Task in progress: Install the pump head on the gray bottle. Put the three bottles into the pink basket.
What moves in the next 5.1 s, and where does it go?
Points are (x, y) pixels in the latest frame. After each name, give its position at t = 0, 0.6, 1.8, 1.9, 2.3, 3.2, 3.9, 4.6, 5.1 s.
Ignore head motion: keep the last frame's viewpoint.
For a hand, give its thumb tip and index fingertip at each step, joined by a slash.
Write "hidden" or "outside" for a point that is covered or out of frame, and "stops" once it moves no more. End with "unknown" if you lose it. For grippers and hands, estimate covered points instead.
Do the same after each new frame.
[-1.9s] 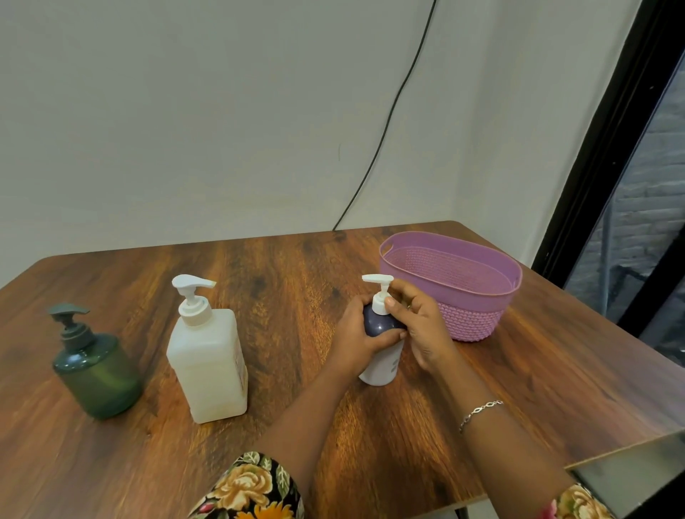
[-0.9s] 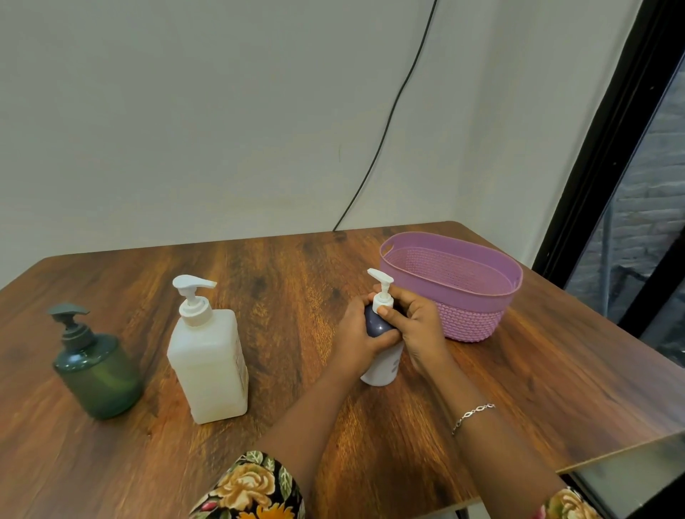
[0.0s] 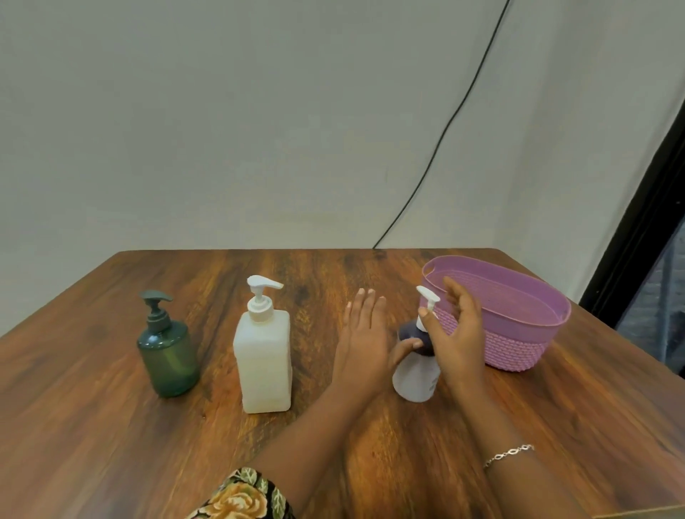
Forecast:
gray pump bottle: (418, 358) (418, 358) (418, 358) (418, 358) (418, 358) (418, 358) (418, 358) (430, 334) (495, 252)
white rectangular pump bottle: (263, 357) (263, 357) (349, 231) (377, 213) (465, 230) (449, 272) stops
left hand: (420, 332)/(382, 288) (317, 344)/(281, 307) (318, 209)/(332, 195) (345, 195)/(361, 184) (400, 229)/(406, 241) (403, 258)/(411, 269) (383, 285)/(397, 291) (405, 288)/(430, 298) (465, 209)/(498, 223)
right hand: (423, 307)/(445, 277) (364, 314)/(372, 289) (343, 238)/(368, 200) (373, 217)/(399, 184) (463, 234)/(484, 208) (446, 287)/(462, 261) (444, 304)/(460, 274) (407, 345)/(438, 303) (474, 251)/(513, 222)

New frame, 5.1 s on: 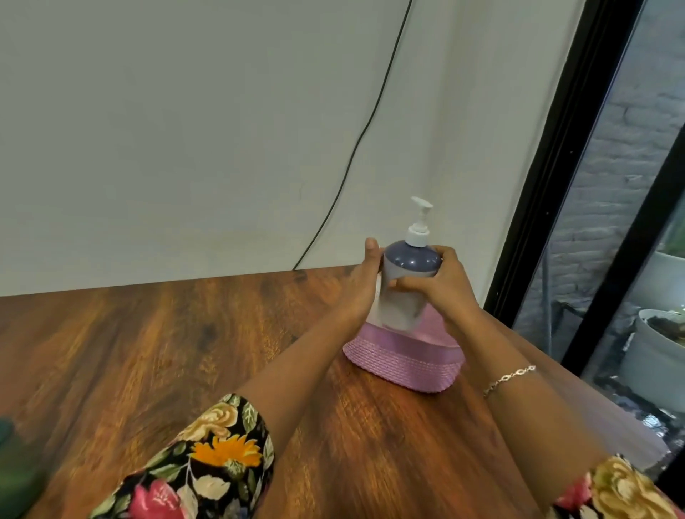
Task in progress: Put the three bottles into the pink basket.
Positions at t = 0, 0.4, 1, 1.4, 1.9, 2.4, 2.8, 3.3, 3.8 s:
gray pump bottle: (407, 281) (412, 297) (403, 304) (402, 306) (401, 310) (398, 315) stops
green pump bottle: (16, 476) (16, 476) (16, 476) (16, 476) (16, 476) (16, 476) (16, 476) (16, 476) outside
left hand: (373, 238)/(407, 250) (375, 272)/(388, 280) (393, 292)/(405, 293) (397, 301)/(410, 301) (400, 311)/(398, 297) (338, 333)/(321, 300) (227, 388)/(206, 342) outside outside
right hand: (387, 280)/(422, 246) (394, 296)/(425, 275) (386, 307)/(420, 299) (385, 311)/(427, 299) (389, 310)/(421, 301) (336, 317)/(368, 281) (223, 373)/(256, 321) (20, 470)/(80, 378) outside

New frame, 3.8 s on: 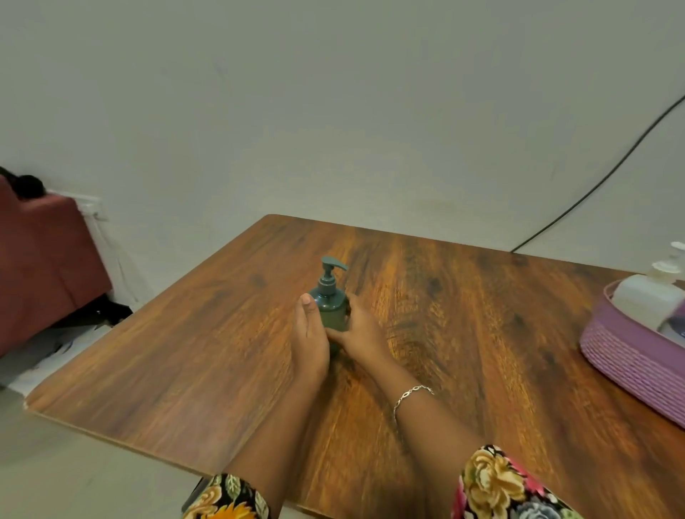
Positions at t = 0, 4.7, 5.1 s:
gray pump bottle: (676, 324) (676, 324) outside
green pump bottle: (331, 310) outside outside
left hand: (307, 296)/(328, 297) outside outside
right hand: (315, 327)/(331, 294) outside outside

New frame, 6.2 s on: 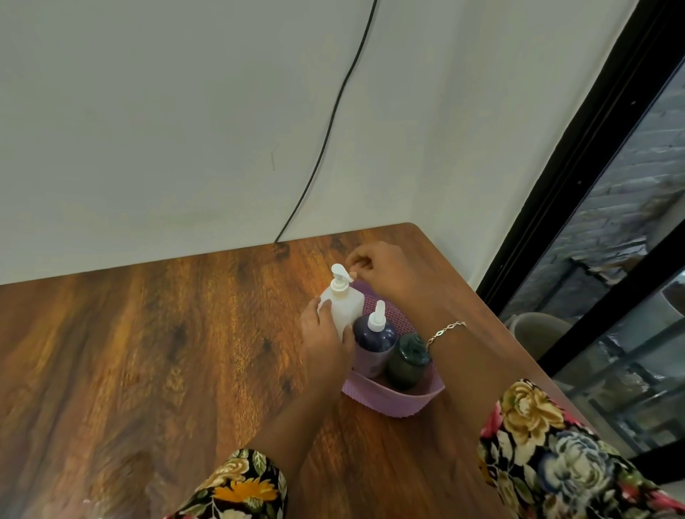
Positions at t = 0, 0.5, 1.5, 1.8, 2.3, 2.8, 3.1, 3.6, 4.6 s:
pink basket: (382, 353) (382, 353) (382, 349) (383, 349) (356, 345) (221, 329) (148, 301) (128, 269) (132, 265)
left hand: (344, 321)/(326, 296) (348, 325)/(330, 297) (317, 326)/(315, 305) (313, 325)/(317, 307) (282, 331)/(290, 311) (145, 327)/(153, 308) (82, 317)/(90, 290) (72, 290)/(78, 268) (98, 279)/(84, 262)
right hand: (358, 267)/(347, 263) (350, 269)/(352, 271) (437, 346)/(450, 341) (446, 363)/(445, 350) (422, 342)/(419, 332) (310, 313)/(305, 299) (249, 275)/(238, 273) (214, 242)/(206, 239) (214, 251)/(213, 254)

